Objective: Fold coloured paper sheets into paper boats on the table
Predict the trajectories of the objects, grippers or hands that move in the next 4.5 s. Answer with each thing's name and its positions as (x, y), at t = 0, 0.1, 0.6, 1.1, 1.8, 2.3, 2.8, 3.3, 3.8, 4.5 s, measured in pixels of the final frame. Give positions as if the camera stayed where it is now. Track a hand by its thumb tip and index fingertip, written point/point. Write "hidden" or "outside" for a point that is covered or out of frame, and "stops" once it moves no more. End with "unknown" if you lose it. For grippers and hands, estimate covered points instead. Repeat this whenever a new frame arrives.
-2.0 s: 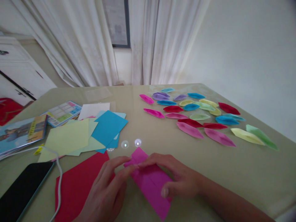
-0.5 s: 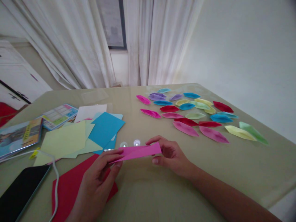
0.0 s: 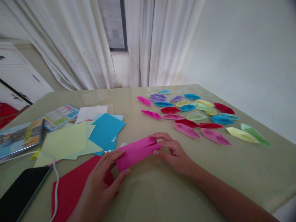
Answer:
bright pink origami paper: (137, 153) (136, 153) (141, 158) (143, 154) (141, 153) (141, 153) (141, 153) (141, 153) (142, 152) (143, 154)
left hand: (126, 168)/(124, 153) (125, 169)/(125, 163) (133, 188)/(140, 168) (133, 190)/(141, 175) (135, 189)/(141, 178) (137, 189)/(142, 178) (139, 190)/(144, 177) (139, 190)/(146, 177) (140, 193)/(145, 175) (138, 188)/(141, 179)
right hand: (154, 152)/(150, 150) (153, 152)/(150, 151) (145, 170)/(141, 170) (148, 178)/(144, 180) (145, 168)/(146, 168) (145, 168)/(146, 168) (149, 173)/(147, 170) (149, 173)/(148, 174) (148, 179)/(151, 179) (152, 180)/(159, 180)

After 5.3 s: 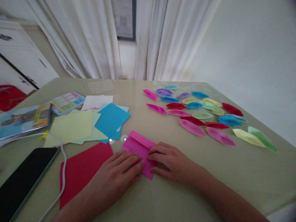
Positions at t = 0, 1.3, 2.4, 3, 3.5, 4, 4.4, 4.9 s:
left hand: (136, 170)/(143, 163) (139, 172)/(148, 168) (141, 177)/(147, 170) (140, 175)/(147, 170) (140, 176)/(147, 171) (142, 183)/(140, 174) (144, 179)/(147, 173) (138, 175)/(140, 171)
right hand: (151, 169)/(147, 161) (148, 168)/(150, 165) (155, 178)/(159, 176) (155, 178)/(156, 176) (154, 184)/(152, 176) (154, 179)/(156, 176) (153, 180)/(156, 177) (154, 159)/(154, 153)

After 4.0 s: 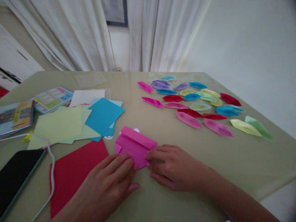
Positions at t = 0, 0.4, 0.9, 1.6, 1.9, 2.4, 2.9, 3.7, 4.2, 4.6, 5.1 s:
left hand: (138, 180)/(136, 171) (139, 177)/(143, 170) (133, 172)/(136, 167) (123, 164)/(140, 157) (133, 176)/(142, 168) (139, 181)/(146, 168) (137, 179)/(145, 170) (136, 175)/(144, 170) (137, 176)/(147, 168) (136, 178)/(147, 168) (133, 176)/(148, 166)
right hand: (150, 175)/(152, 172) (150, 176)/(153, 172) (151, 155)/(150, 148) (153, 161)/(147, 160) (152, 168)/(150, 166) (149, 159)/(152, 159) (148, 156)/(152, 157) (148, 157)/(152, 157) (149, 156)/(152, 156) stops

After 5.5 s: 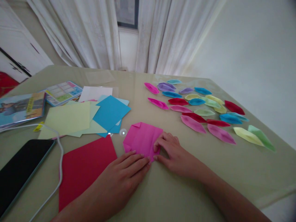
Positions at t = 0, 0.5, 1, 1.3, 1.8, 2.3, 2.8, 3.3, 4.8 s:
bright pink origami paper: (143, 141) (144, 142) (139, 142) (136, 144) stops
left hand: (137, 174)/(152, 166) (139, 174)/(152, 167) (138, 163)/(143, 155) (138, 166)/(142, 163) (141, 170)/(143, 168) (137, 173)/(145, 171) (137, 173)/(143, 171) (135, 174)/(141, 174) (137, 175)/(139, 176)
right hand: (156, 154)/(157, 152) (166, 141)/(157, 140) (151, 158)/(150, 157) (150, 164)/(149, 163) (147, 169)/(148, 167) (151, 168)/(148, 169) (153, 171)/(148, 170) (153, 172)/(152, 172) (153, 176)/(152, 172)

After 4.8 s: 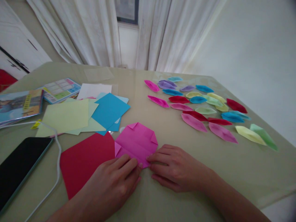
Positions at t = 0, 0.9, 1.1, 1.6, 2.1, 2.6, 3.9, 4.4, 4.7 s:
bright pink origami paper: (136, 144) (136, 144) (136, 144) (136, 145) (136, 145) (139, 147) (141, 144) (141, 147) (143, 150)
left hand: (136, 173)/(139, 174) (137, 172)/(138, 175) (136, 172)/(138, 175) (133, 175)/(136, 174) (132, 179)/(138, 175) (128, 163)/(131, 149) (128, 143)/(130, 140) (128, 146)/(130, 141) (127, 145)/(128, 145)
right hand: (152, 175)/(152, 171) (151, 175)/(152, 171) (152, 176)/(154, 172) (151, 180)/(155, 174) (150, 180)/(153, 173) (151, 174)/(154, 169) (152, 139)/(152, 132) (152, 141)/(153, 141) (155, 145)/(157, 148)

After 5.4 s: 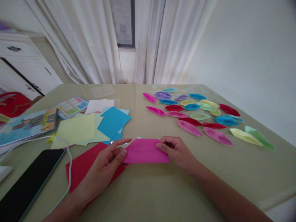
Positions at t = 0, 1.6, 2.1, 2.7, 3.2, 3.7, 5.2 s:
left hand: (128, 150)/(131, 142) (120, 171)/(144, 163) (114, 199)/(136, 180) (125, 174)/(137, 165) (125, 172)/(142, 167) (129, 175)/(142, 172) (124, 173)/(143, 170)
right hand: (155, 143)/(158, 151) (148, 168)/(147, 168) (148, 168)/(145, 167) (149, 171)/(147, 171) (148, 163)/(148, 163) (146, 161)/(149, 161) (146, 161)/(148, 162)

